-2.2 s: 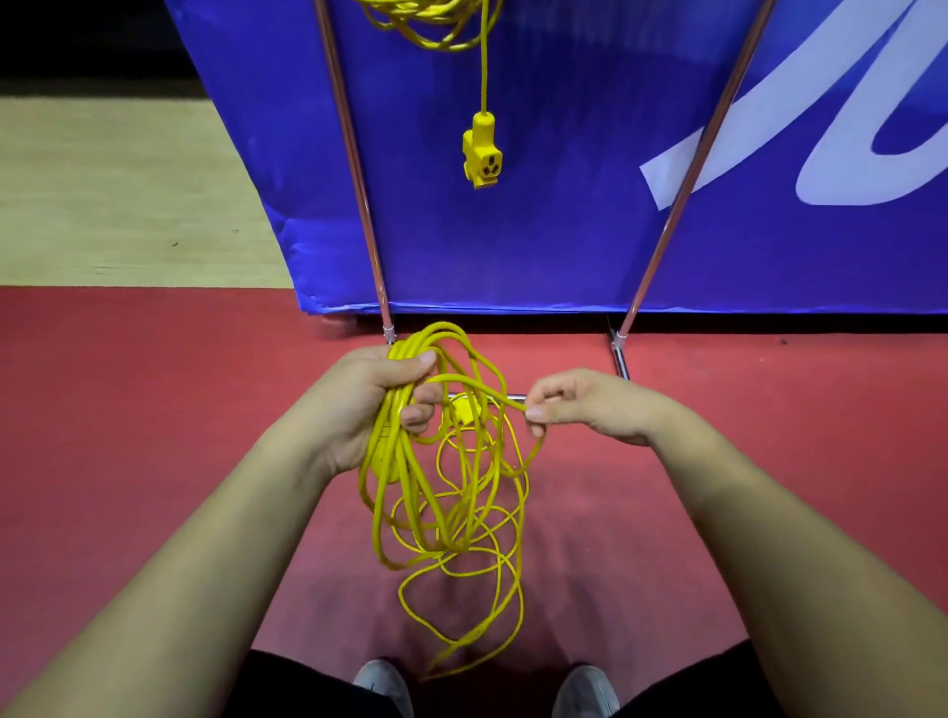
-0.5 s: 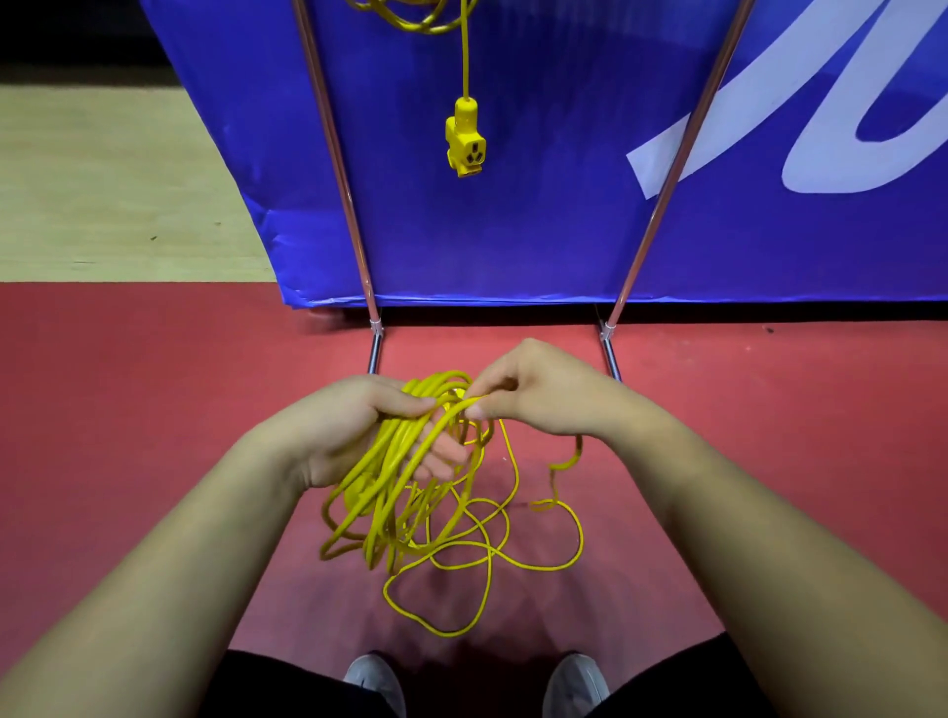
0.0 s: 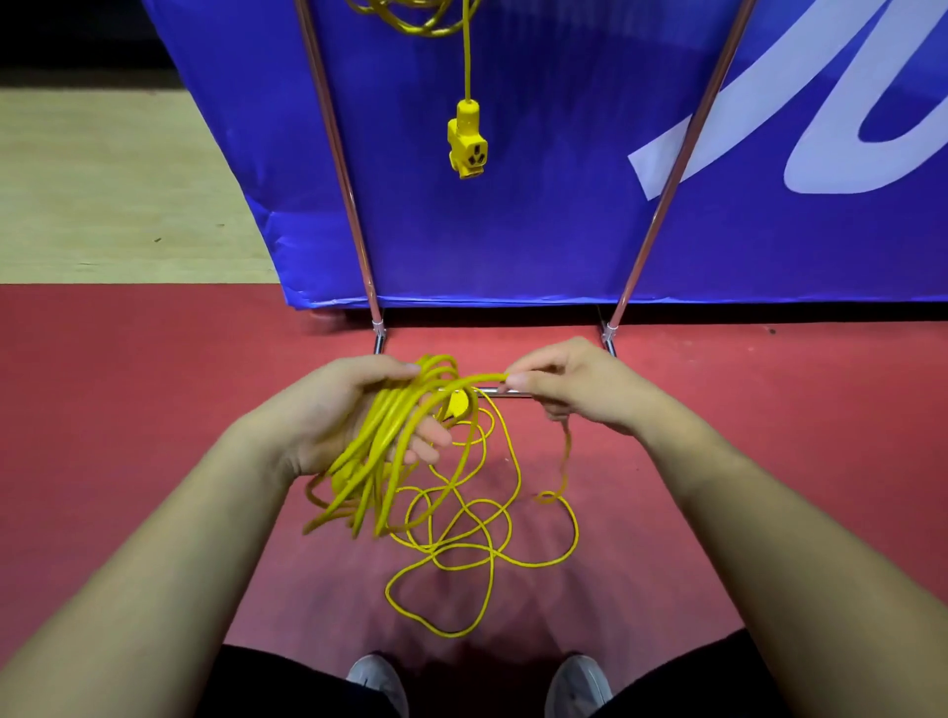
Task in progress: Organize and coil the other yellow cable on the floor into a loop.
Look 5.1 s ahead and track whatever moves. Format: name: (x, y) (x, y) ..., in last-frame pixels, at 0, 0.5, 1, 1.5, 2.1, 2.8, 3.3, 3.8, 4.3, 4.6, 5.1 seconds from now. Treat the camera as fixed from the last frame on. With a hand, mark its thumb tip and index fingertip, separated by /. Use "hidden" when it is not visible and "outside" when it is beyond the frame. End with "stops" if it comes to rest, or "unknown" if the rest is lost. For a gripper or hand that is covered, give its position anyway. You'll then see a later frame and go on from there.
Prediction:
yellow extension cable: (393, 444) (411, 445) (409, 473) (381, 454) (362, 416) (398, 444) (402, 434) (391, 457) (384, 445) (405, 455) (400, 465)
left hand: (422, 380)/(443, 418) (422, 366)/(418, 376) (446, 395)/(439, 416) (421, 371)/(421, 393) (387, 338)/(394, 338) (421, 389)/(448, 392) (385, 350)/(379, 345) (428, 406)/(441, 420) (419, 394)/(447, 395) (435, 400)/(438, 397) (446, 415)/(450, 416)
right hand: (508, 381)/(503, 390) (500, 425)/(517, 437) (481, 407)/(503, 416) (533, 374)/(538, 386) (500, 392)/(516, 397) (518, 363)/(515, 367) (499, 400)/(510, 413) (435, 407)/(440, 418) (493, 380)/(488, 391) (450, 399)/(458, 412) (474, 381)/(472, 387)

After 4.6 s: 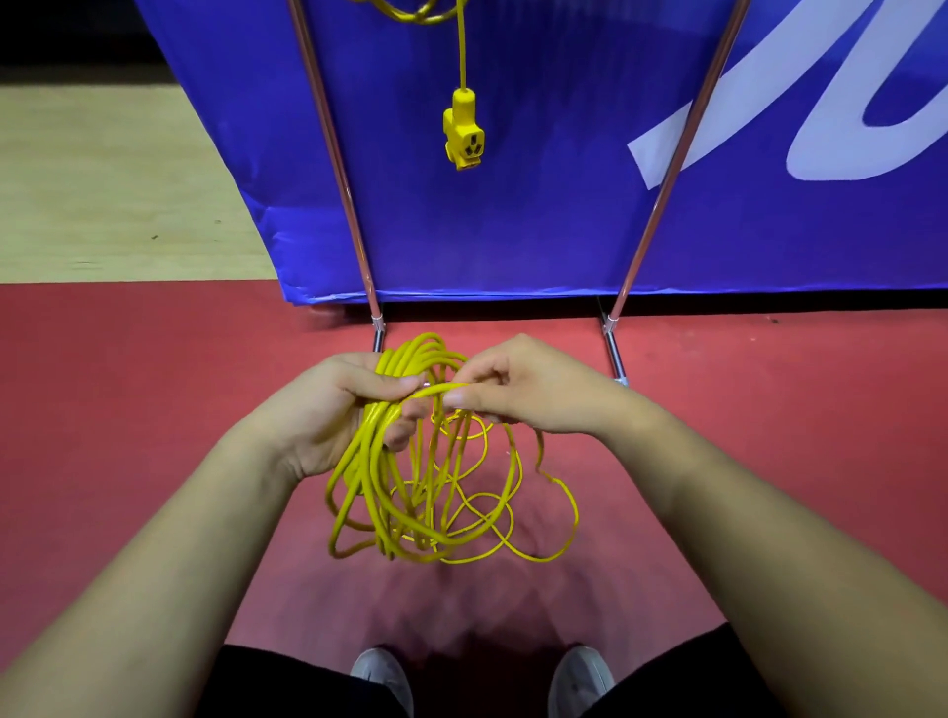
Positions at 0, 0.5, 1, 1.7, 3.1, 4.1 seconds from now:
yellow extension cable: (403, 452) (399, 462) (412, 454) (362, 412) (418, 434) (402, 441)
left hand: (432, 395)/(436, 392) (443, 411)/(449, 411) (441, 385)/(440, 401) (377, 331)/(392, 311) (436, 369)/(420, 364) (424, 364)/(421, 384)
right hand: (448, 394)/(457, 407) (473, 375)/(471, 381) (491, 372)/(493, 370) (508, 383)/(520, 395) (468, 388)/(489, 403) (519, 363)/(514, 373)

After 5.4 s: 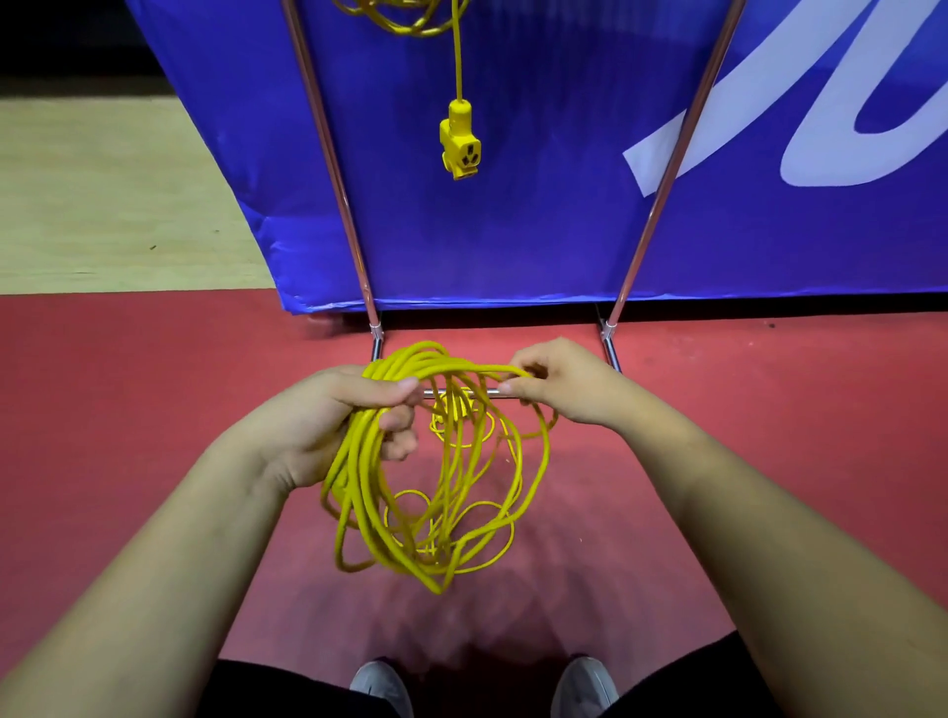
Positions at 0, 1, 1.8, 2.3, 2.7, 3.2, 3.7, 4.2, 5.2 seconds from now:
yellow extension cable: (415, 466) (385, 436) (387, 451) (366, 451) (399, 453) (374, 464) (371, 450) (403, 464) (318, 391)
left hand: (424, 399)/(417, 404) (434, 392)/(445, 403) (420, 375)/(419, 384) (401, 383)/(422, 404) (392, 360)/(375, 362) (408, 397)/(430, 411) (393, 392)/(416, 405) (418, 398)/(427, 405) (274, 302)/(280, 307)
right hand: (499, 387)/(513, 397) (447, 408)/(432, 409) (435, 382)/(458, 395) (486, 381)/(482, 388) (480, 413)/(502, 421) (439, 393)/(446, 400) (497, 373)/(494, 375) (457, 402)/(479, 405) (524, 439)/(532, 446)

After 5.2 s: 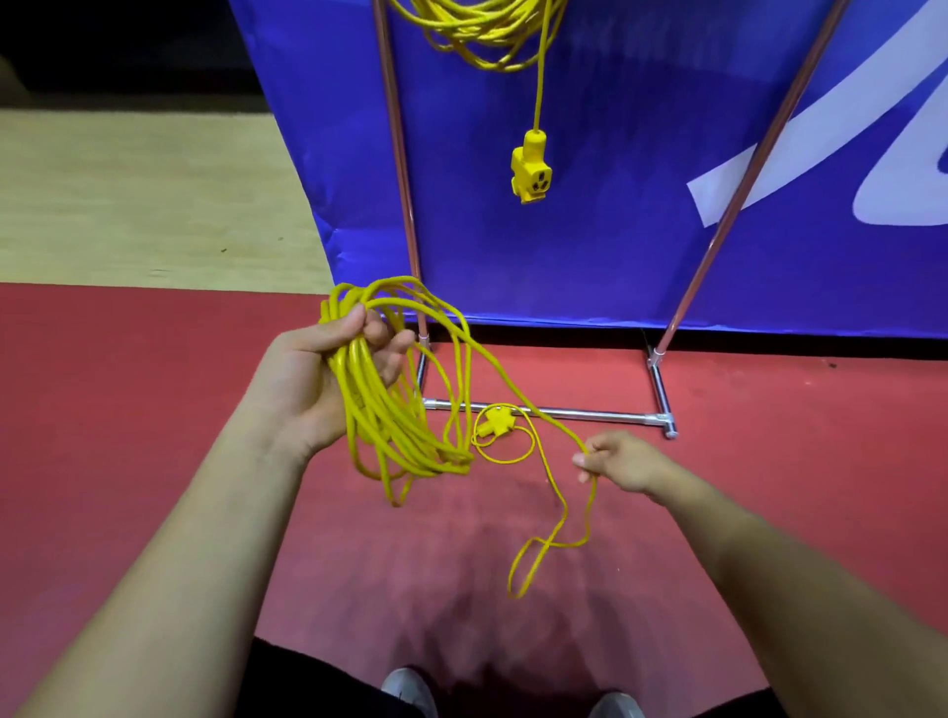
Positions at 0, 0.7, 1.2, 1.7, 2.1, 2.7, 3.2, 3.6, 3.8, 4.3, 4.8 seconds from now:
yellow extension cable: (393, 397) (444, 452) (438, 458) (462, 462) (449, 470) (415, 450) (460, 471) (429, 441) (417, 475) (465, 469) (452, 468)
left hand: (375, 313)/(380, 317) (469, 404)/(471, 402) (477, 426)/(492, 408) (473, 389)/(471, 388) (488, 405)/(488, 410) (430, 364)/(457, 390) (503, 413)/(501, 408) (464, 342)/(491, 369) (460, 349)/(487, 379) (499, 356)/(509, 369) (466, 377)/(453, 385)
right hand: (576, 461)/(585, 468) (533, 388)/(534, 387) (543, 401)/(549, 407) (550, 399)/(550, 408) (495, 392)/(500, 405) (570, 400)/(567, 403) (511, 393)/(511, 395) (562, 359)/(551, 355) (526, 347)/(513, 346) (561, 399)/(567, 395) (530, 409)/(547, 414)

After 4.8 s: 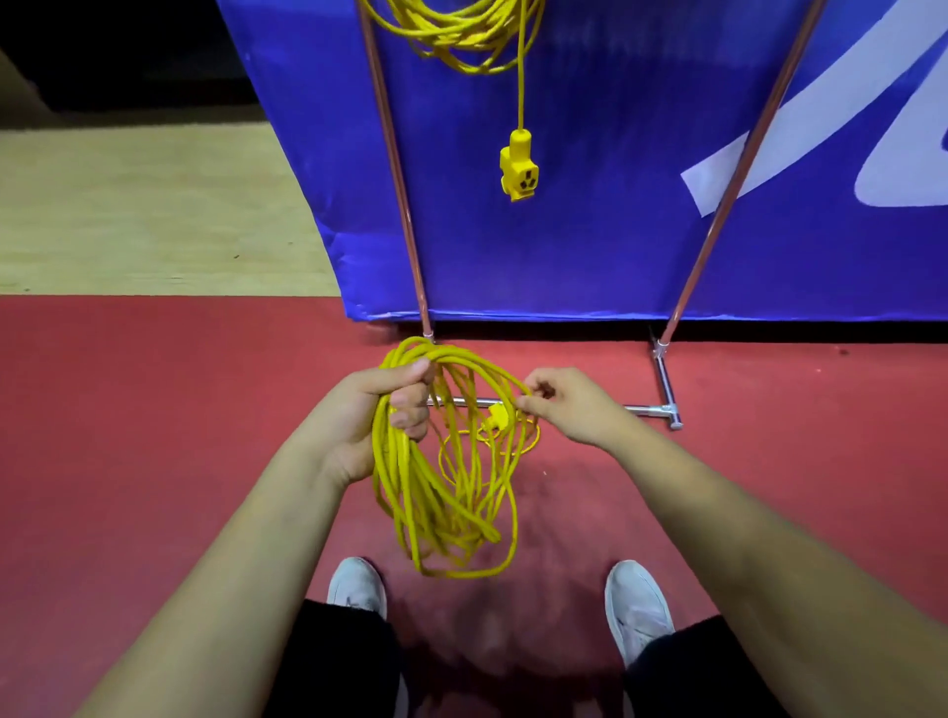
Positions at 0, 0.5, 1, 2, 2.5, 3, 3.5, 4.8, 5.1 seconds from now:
yellow extension cable: (437, 459) (404, 409) (429, 437) (416, 449) (415, 451) (406, 448) (414, 467) (387, 442) (383, 446)
left hand: (439, 373)/(431, 381) (408, 336)/(421, 346) (457, 396)/(458, 401) (425, 395)/(442, 402) (434, 410)/(439, 414) (410, 399)/(421, 413) (436, 409)/(443, 426) (385, 370)/(394, 384) (393, 375)/(398, 385)
right hand: (517, 402)/(532, 407) (546, 370)/(548, 383) (483, 397)/(496, 404) (521, 382)/(519, 392) (465, 395)/(474, 414) (522, 402)/(521, 413) (454, 422)/(462, 432) (530, 424)/(537, 427) (513, 392)/(515, 402)

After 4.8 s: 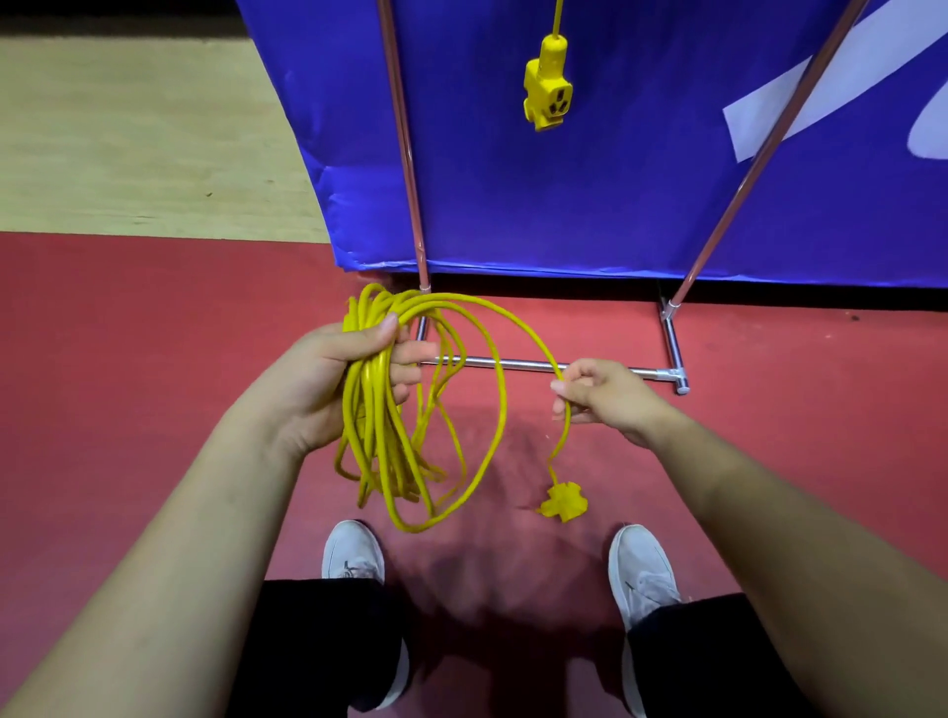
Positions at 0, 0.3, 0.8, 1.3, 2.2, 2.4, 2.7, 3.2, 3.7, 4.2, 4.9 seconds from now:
yellow extension cable: (397, 407) (393, 413) (443, 411) (392, 403) (423, 426) (407, 415) (398, 419) (420, 435) (423, 451) (437, 480) (474, 454)
left hand: (400, 324)/(410, 341) (409, 330)/(414, 342) (480, 356)/(476, 371) (426, 348)/(443, 341) (445, 360)/(434, 359) (420, 347)/(415, 348) (429, 363)/(463, 359) (446, 370)/(440, 368) (479, 409)/(470, 415) (456, 468)/(446, 464) (463, 418)/(457, 402)
right hand: (552, 388)/(561, 393) (539, 353)/(541, 364) (511, 367)/(510, 369) (529, 365)/(528, 368) (511, 417)/(508, 418) (528, 425)/(534, 432) (541, 349)/(527, 350) (493, 425)/(511, 424) (509, 383)/(494, 391) (488, 451)/(503, 423) (547, 386)/(538, 361)

